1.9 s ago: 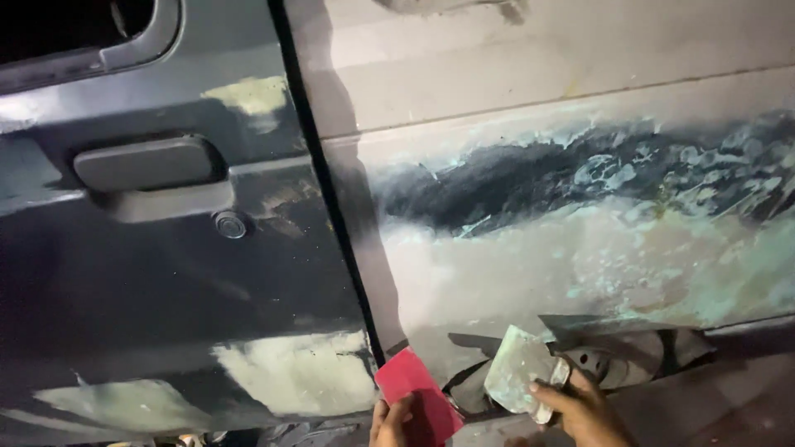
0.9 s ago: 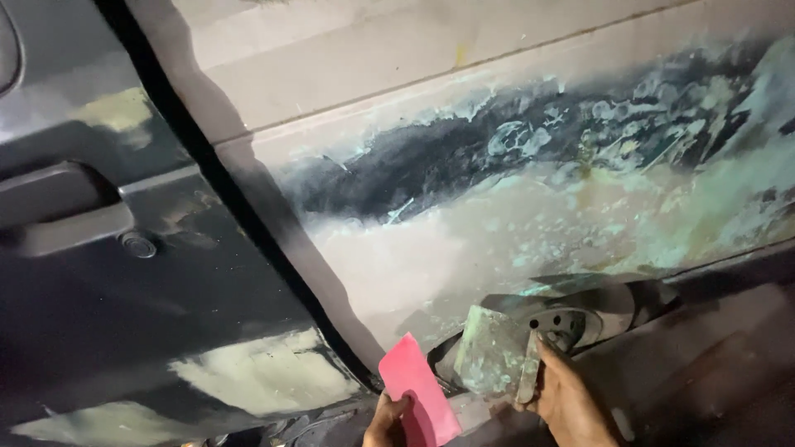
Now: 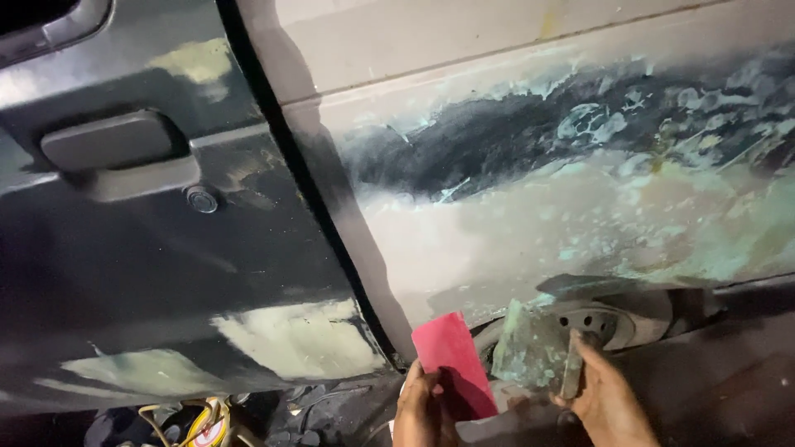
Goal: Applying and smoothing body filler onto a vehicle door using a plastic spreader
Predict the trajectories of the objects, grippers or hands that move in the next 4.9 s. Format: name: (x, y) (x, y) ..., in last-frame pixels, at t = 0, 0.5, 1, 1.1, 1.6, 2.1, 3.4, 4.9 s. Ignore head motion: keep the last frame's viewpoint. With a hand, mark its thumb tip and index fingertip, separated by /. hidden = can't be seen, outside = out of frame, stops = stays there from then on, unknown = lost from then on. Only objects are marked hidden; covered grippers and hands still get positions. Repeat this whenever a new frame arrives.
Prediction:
red plastic spreader: (455, 368) (454, 368) (467, 363) (479, 372) (466, 377) (458, 372) (484, 365) hidden
filler-stained metal scraper: (537, 349) (532, 354) (519, 386) (524, 401) (529, 350) (520, 376) (537, 366) (495, 315)
left hand: (438, 375)/(441, 361) (440, 388)/(440, 377) (452, 377)/(460, 363) (467, 383)/(478, 373) (462, 376)/(461, 374) (456, 380)/(455, 369) (467, 380)/(478, 368) (429, 427)/(420, 410)
right hand: (576, 335)/(562, 325) (563, 336)/(558, 330) (526, 365)/(528, 354) (528, 368)/(524, 355) (536, 364)/(542, 332) (533, 384)/(532, 347) (565, 361)/(553, 357) (533, 336)/(492, 309)

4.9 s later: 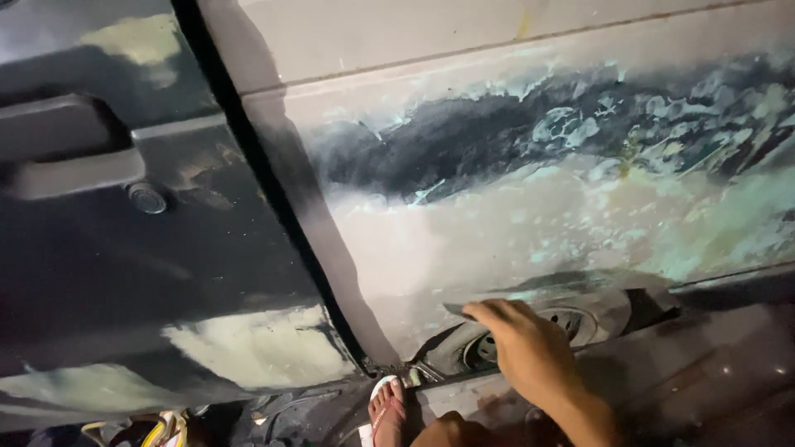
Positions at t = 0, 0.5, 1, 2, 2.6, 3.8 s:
red plastic spreader: hidden hidden hidden (470, 364) (452, 372) (477, 367)
filler-stained metal scraper: (470, 312) (526, 237) (465, 254) (523, 397) (543, 326) (517, 361)
right hand: (508, 331)/(467, 305) (557, 270)/(524, 229) (485, 303)/(449, 257) (529, 358)/(521, 343) (562, 331)/(565, 315) (532, 356)/(528, 354)

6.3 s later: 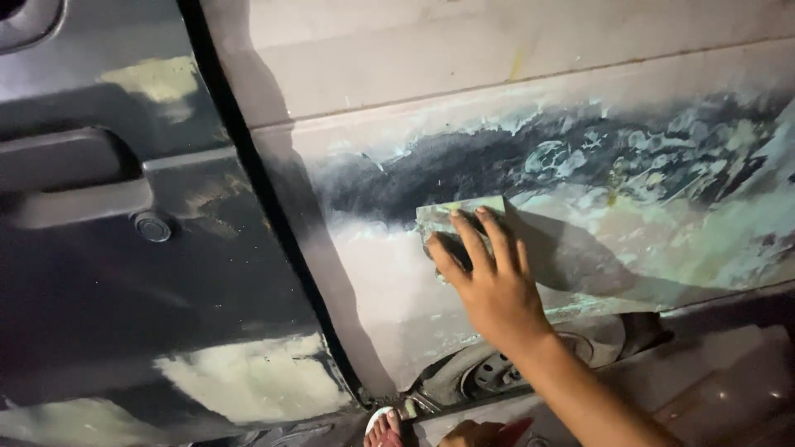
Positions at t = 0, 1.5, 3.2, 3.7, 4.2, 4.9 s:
red plastic spreader: (513, 433) hidden hidden hidden (531, 438) (469, 392)
filler-stained metal scraper: (457, 227) (452, 302) (484, 190) (480, 276) (495, 234) (525, 368)
left hand: (529, 425)/(509, 445) (399, 401)/(391, 400) unknown
right hand: (474, 268)/(434, 242) (486, 333)/(439, 313) (480, 220)/(480, 188) (521, 305)/(471, 282) (516, 282)/(483, 236) (533, 369)/(532, 346)

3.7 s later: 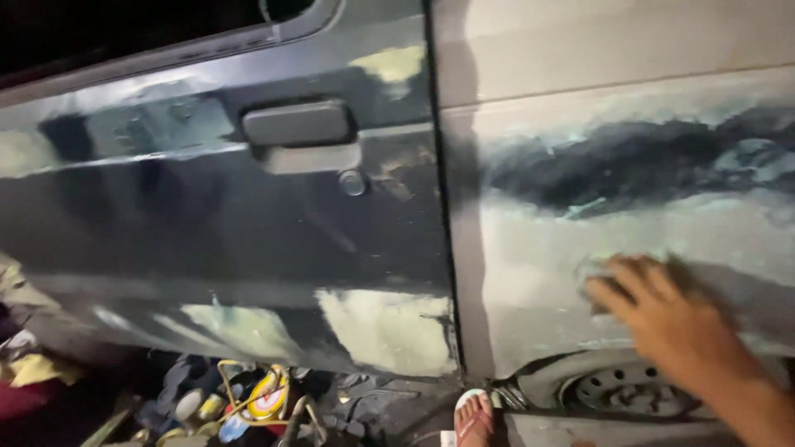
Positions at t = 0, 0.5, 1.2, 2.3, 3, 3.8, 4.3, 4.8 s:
red plastic spreader: hidden outside (571, 397) (590, 419) (594, 394) (562, 411) (564, 420) (563, 423)
filler-stained metal scraper: (609, 281) (641, 238) (643, 391) (642, 380) (648, 418) (779, 342) (724, 338) (718, 338)
right hand: (655, 321)/(597, 285) (658, 293)/(626, 237) (655, 395)/(656, 371) (660, 403)/(651, 374) (666, 413)/(655, 404) (794, 360)/outside (712, 344)/(733, 346) (716, 344)/(726, 340)

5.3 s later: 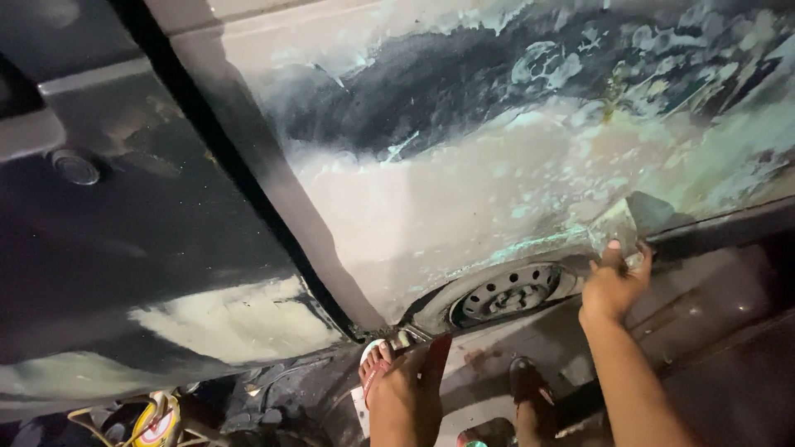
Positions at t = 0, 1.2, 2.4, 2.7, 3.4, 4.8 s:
red plastic spreader: (435, 363) (438, 366) (450, 364) (450, 365) (456, 366) (440, 367)
filler-stained metal scraper: (615, 233) (590, 238) (543, 246) (542, 247) (527, 255) (519, 278)
left hand: (447, 347)/(441, 359) (444, 356)/(440, 366) (453, 354)/(452, 365) (457, 351)/(453, 368) (462, 353)/(463, 352) (450, 353)/(437, 365)
right hand: (616, 246)/(628, 242) (588, 248)/(599, 243) (544, 259)/(550, 253) (542, 261)/(547, 256) (523, 278)/(511, 263) (521, 286)/(512, 287)

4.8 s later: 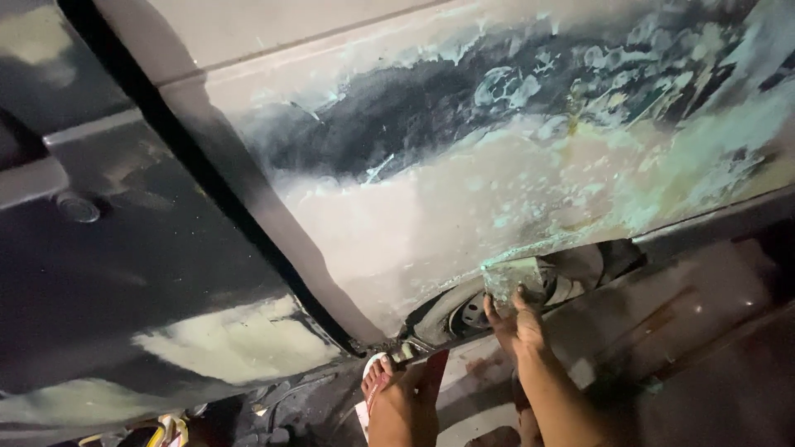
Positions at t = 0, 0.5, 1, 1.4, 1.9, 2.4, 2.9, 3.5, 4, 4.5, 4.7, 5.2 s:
red plastic spreader: (434, 375) (431, 371) (431, 373) (433, 375) (440, 375) (427, 368) (435, 348) (448, 339) (442, 342) (438, 341) (439, 342) (429, 341)
filler-stained metal scraper: (513, 283) (532, 274) (528, 273) (529, 270) (523, 273) (520, 255) (521, 292) (514, 304) (500, 322) (490, 325) stops
left hand: (443, 361)/(432, 373) (440, 357)/(435, 361) (441, 359)/(422, 387) (415, 373)/(382, 353) (417, 375)/(380, 353) (432, 365)/(428, 359) (416, 345)/(420, 340) (430, 339)/(432, 332) (425, 340)/(424, 321) (422, 341)/(421, 322) (421, 339)/(422, 325) (410, 343)/(413, 342)
right hand: (515, 291)/(506, 292) (532, 284)/(530, 284) (528, 280)/(528, 283) (530, 278)/(529, 282) (521, 280)/(527, 280) (514, 281)/(528, 262) (538, 305)/(541, 293) (526, 318)/(519, 301) (512, 336)/(507, 320) (496, 340)/(490, 326) (497, 340)/(496, 338) (497, 346)/(498, 334)

